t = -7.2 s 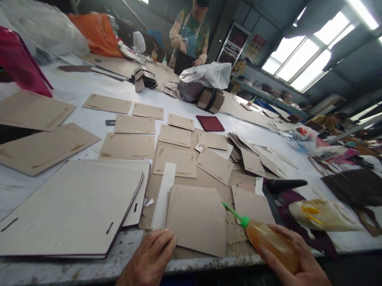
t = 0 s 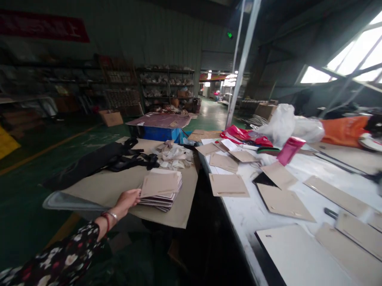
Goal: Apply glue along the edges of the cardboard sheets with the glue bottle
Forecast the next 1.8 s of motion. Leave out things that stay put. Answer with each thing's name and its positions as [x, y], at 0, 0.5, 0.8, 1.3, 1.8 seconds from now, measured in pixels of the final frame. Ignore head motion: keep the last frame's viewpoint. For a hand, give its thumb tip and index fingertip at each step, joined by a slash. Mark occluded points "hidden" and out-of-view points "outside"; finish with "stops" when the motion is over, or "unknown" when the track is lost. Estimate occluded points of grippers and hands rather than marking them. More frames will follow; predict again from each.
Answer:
left hand: [140, 184]/[141, 186] outside unknown

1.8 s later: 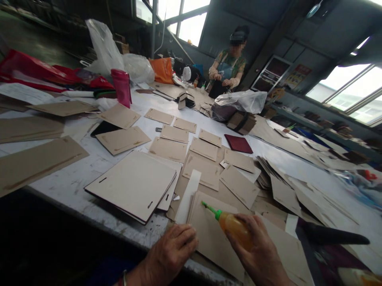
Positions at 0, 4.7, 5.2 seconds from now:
tan cardboard sheet: [216, 233] [177, 177] [126, 167]
left hand: [193, 246]/[200, 243] [110, 223]/[127, 210] [86, 198]/[97, 190]

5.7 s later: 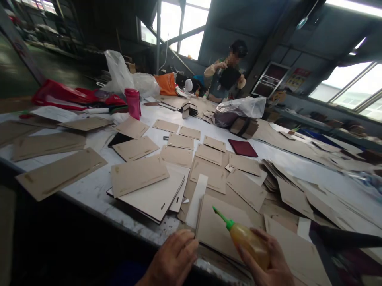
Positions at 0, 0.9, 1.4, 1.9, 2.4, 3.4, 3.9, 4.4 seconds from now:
glue bottle with green nozzle: [248, 242] [288, 270] [293, 264] [305, 278] [240, 222] [247, 280] outside hidden
left hand: [188, 251]/[196, 243] [196, 242]/[204, 238] [197, 242]/[205, 241] [197, 242]/[205, 240] [195, 240]/[204, 240] [192, 243]/[202, 242] stops
right hand: [243, 240]/[249, 229] [284, 266]/[289, 254] [288, 264]/[294, 252] [298, 276]/[296, 260] [236, 225]/[239, 213] [244, 282]/[249, 266] outside unknown

